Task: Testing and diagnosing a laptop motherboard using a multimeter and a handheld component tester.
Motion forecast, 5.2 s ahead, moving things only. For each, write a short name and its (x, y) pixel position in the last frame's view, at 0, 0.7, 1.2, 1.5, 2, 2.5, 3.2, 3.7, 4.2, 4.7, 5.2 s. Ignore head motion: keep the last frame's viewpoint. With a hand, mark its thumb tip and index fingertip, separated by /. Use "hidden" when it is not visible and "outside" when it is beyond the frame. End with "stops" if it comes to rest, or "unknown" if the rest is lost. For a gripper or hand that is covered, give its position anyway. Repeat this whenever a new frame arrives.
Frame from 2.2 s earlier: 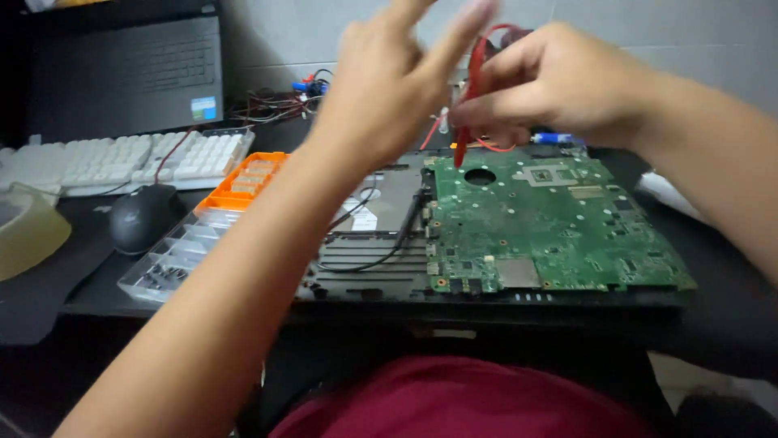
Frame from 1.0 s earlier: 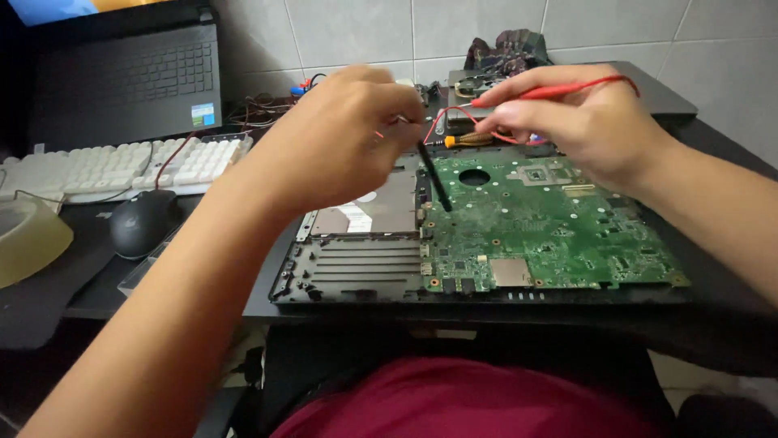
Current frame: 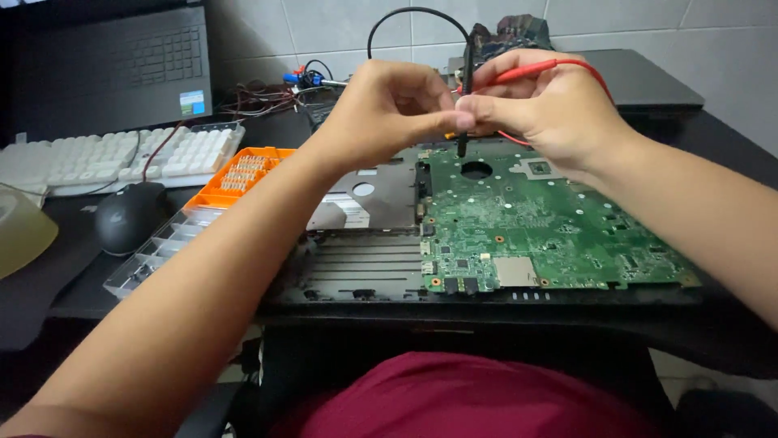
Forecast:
red multimeter probe: (517, 73) (497, 105) (487, 119) (490, 120) (487, 114) (490, 115) stops
black multimeter probe: (466, 103) (403, 109) (401, 116) (404, 115) (402, 113) (405, 112) (407, 115) (406, 114) (406, 114) (410, 118) (411, 118)
left hand: (470, 116)/(446, 122) (415, 114)/(417, 119) (415, 116)/(411, 130) (416, 122)/(416, 124) (417, 119)/(415, 125) (421, 119)/(416, 125) (420, 122)/(417, 124) (420, 122)/(418, 124) (420, 120)/(418, 122) (423, 125)/(422, 127) (424, 126)/(421, 126)
right hand: (456, 112)/(472, 88) (475, 108)/(468, 117) (464, 131)/(463, 137) (470, 131)/(466, 134) (468, 119)/(468, 132) stops

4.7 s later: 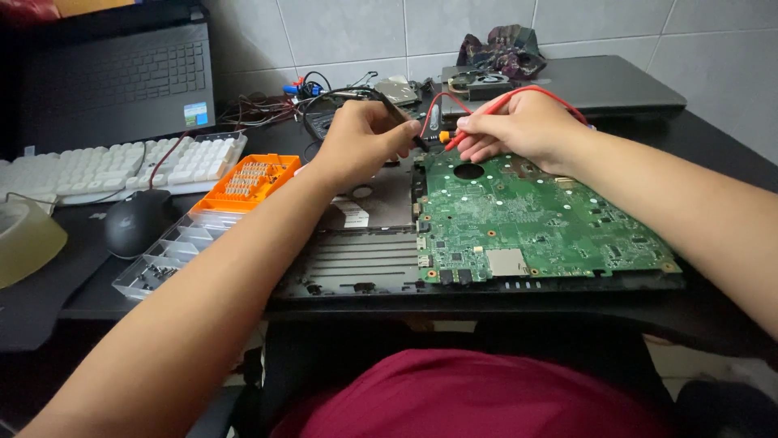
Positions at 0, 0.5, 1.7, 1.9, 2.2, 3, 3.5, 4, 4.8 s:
black multimeter probe: (402, 123) (404, 122) (405, 125) (405, 125) (406, 125) (407, 125) (406, 127) (408, 130) (413, 135)
left hand: (414, 129)/(414, 131) (416, 130)/(413, 130) (417, 129)/(416, 133) (418, 129)/(415, 132) (415, 130)/(416, 131) (421, 130)/(420, 132) (418, 132)/(419, 134) (419, 137)/(422, 139) (425, 143)/(427, 145)
right hand: (458, 123)/(459, 136) (460, 124)/(457, 135) (459, 122)/(459, 137) (461, 122)/(461, 137) (462, 125)/(461, 136) (464, 129)/(463, 137) (464, 130)/(464, 138) (463, 133)/(463, 138) (469, 144)/(465, 148)

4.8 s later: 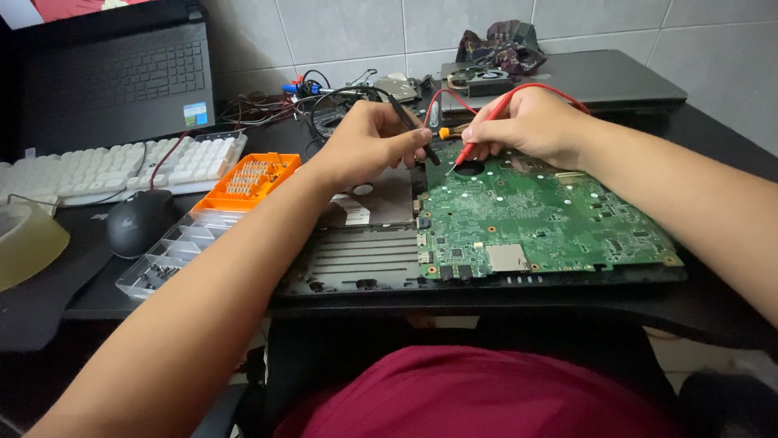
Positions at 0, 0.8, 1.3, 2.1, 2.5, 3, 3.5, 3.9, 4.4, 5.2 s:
red multimeter probe: (483, 128) (483, 128) (499, 113) (496, 117) (495, 117) (497, 116) stops
right hand: (470, 140)/(466, 145) (470, 136)/(467, 141) (480, 116)/(478, 130) (477, 123)/(473, 133) (476, 124)/(472, 134) (475, 124)/(472, 135) (478, 124)/(476, 133) (483, 128)/(484, 130) stops

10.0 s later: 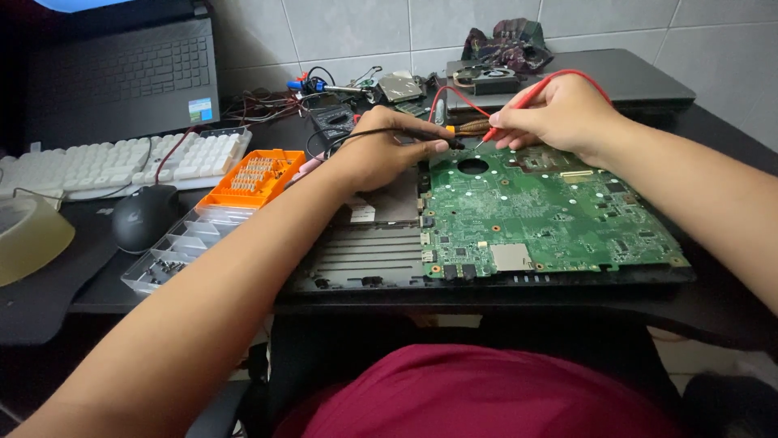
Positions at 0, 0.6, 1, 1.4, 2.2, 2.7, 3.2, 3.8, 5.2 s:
red multimeter probe: (514, 111) (515, 110) (516, 108) (513, 109) (514, 113) (532, 101) (530, 113) stops
black multimeter probe: (432, 137) (432, 137) (431, 138) (430, 134) (431, 136) (436, 141) (448, 142) stops
left hand: (446, 145)/(454, 135) (445, 145)/(454, 134) (447, 147)/(454, 135) (445, 142)/(447, 132) (446, 143)/(452, 138) (450, 149)/(460, 142) (461, 151)/(470, 146) stops
right hand: (489, 122)/(494, 129) (490, 122)/(494, 128) (490, 120)/(493, 129) (494, 126)/(494, 127) (489, 126)/(492, 132) (508, 114)/(516, 125) (507, 124)/(513, 138) stops

